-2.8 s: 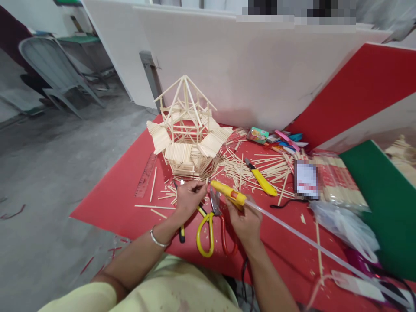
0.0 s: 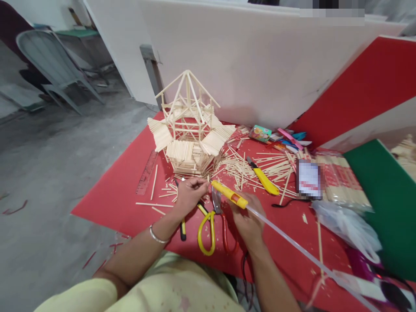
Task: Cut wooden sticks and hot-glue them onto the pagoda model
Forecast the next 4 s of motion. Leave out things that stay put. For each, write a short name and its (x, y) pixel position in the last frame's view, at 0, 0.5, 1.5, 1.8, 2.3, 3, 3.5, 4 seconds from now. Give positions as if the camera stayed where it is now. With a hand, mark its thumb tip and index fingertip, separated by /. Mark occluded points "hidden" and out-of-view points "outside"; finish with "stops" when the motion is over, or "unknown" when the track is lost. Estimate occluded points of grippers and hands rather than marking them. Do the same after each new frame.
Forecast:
yellow hot glue gun: (232, 196) (239, 194) (236, 194) (240, 192) (236, 193) (234, 194) (238, 192) (244, 194)

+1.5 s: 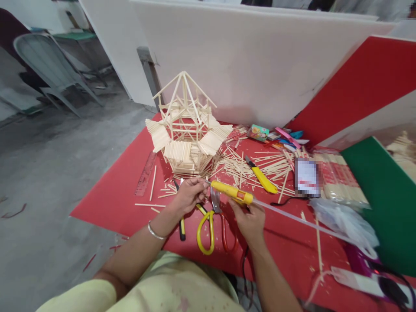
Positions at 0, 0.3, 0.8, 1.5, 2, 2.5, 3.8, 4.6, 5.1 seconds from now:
yellow hot glue gun: (235, 193) (238, 191) (234, 193) (232, 193) (236, 191) (242, 193) (218, 180) (200, 149) (200, 147)
short wooden stick piece: (208, 183) (210, 186) (208, 183) (207, 183) (207, 180) (209, 183) (172, 180) (154, 154) (155, 152)
left hand: (210, 184)/(206, 187) (212, 188)/(208, 191) (210, 185)/(208, 188) (206, 187)/(209, 190) (206, 183)/(207, 185) (207, 188)/(210, 191) (170, 187)/(172, 183) (156, 166)/(158, 166) (156, 165)/(157, 161)
right hand: (231, 200)/(233, 196) (234, 197)/(237, 193) (231, 199)/(233, 194) (230, 200)/(233, 193) (233, 198)/(236, 192) (236, 200)/(239, 197) (209, 187)/(223, 192) (194, 158)/(209, 156) (197, 157)/(209, 151)

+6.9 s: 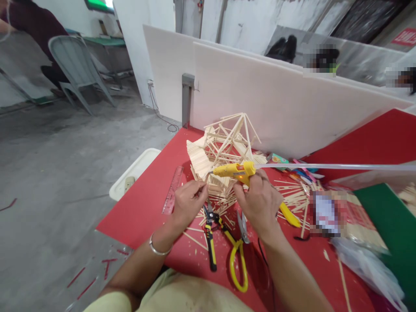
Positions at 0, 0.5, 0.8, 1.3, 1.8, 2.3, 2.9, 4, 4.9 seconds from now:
yellow hot glue gun: (239, 171) (239, 171) (240, 173) (240, 177) (240, 176) (240, 180) (285, 209) (279, 235) (279, 235)
left hand: (206, 187)/(209, 188) (206, 186)/(208, 187) (206, 186)/(209, 187) (206, 183)/(208, 187) (207, 183)/(207, 189) (207, 182)/(207, 188) (209, 182)/(208, 189) (206, 184)/(210, 185) (204, 186)/(207, 180)
right hand: (241, 180)/(249, 175) (242, 181)/(249, 178) (242, 182)/(250, 180) (241, 185)/(250, 181) (243, 184)/(250, 180) (243, 189)/(249, 185) (270, 221)/(289, 230) (228, 202)/(223, 193) (213, 187)/(210, 178)

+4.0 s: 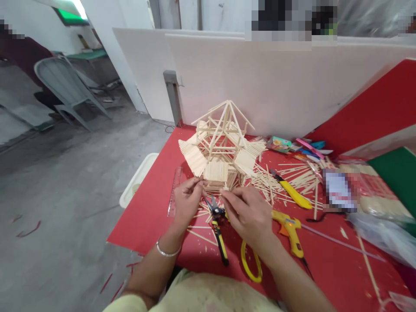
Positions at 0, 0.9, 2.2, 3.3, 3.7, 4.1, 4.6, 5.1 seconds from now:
right hand: (226, 197)/(219, 188) (209, 183)/(205, 175) (209, 186)/(206, 175) (213, 183)/(208, 173) (211, 184)/(206, 173) (209, 181)/(206, 173) (208, 180)/(206, 173) (208, 180)/(210, 174)

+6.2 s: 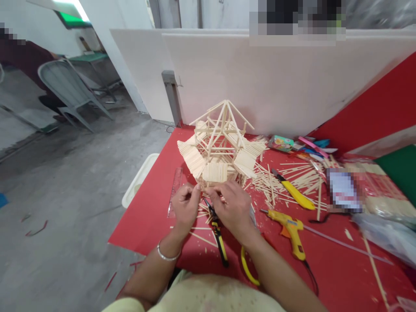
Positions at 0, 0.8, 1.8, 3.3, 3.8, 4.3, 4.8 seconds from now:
short wooden stick piece: (202, 186) (205, 182) (203, 180) (203, 179) (203, 179) (202, 183) (184, 200)
left hand: (200, 186)/(198, 199) (200, 188)/(200, 178) (200, 187)/(199, 178) (201, 188)/(200, 179) (202, 187)/(199, 177) (200, 187)/(202, 187) (190, 198)/(193, 201)
right hand: (211, 192)/(212, 194) (219, 195)/(213, 186) (211, 187)/(207, 176) (210, 188)/(204, 178) (211, 187)/(205, 175) (220, 193)/(216, 188) (233, 224)/(231, 225)

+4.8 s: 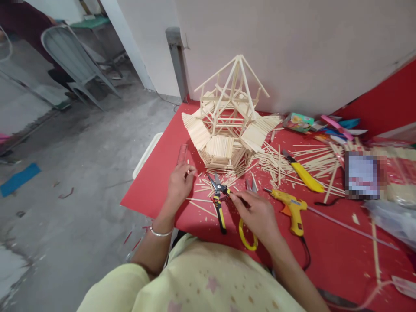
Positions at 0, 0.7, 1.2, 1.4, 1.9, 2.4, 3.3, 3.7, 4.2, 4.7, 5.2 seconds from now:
short wooden stick piece: (187, 173) (204, 183) (220, 193) (224, 189) (229, 181) (226, 178) (227, 180) stops
left hand: (193, 172)/(196, 175) (199, 179)/(201, 182) (222, 192)/(216, 191) (229, 194)/(221, 192) (228, 185)/(229, 185) (227, 181)/(226, 182) (229, 183)/(226, 187) stops
right hand: (234, 197)/(232, 199) (225, 202)/(222, 203) (225, 194)/(220, 193) (233, 186)/(229, 191) (235, 185)/(227, 180) (234, 186)/(226, 179) (232, 188)/(225, 178) stops

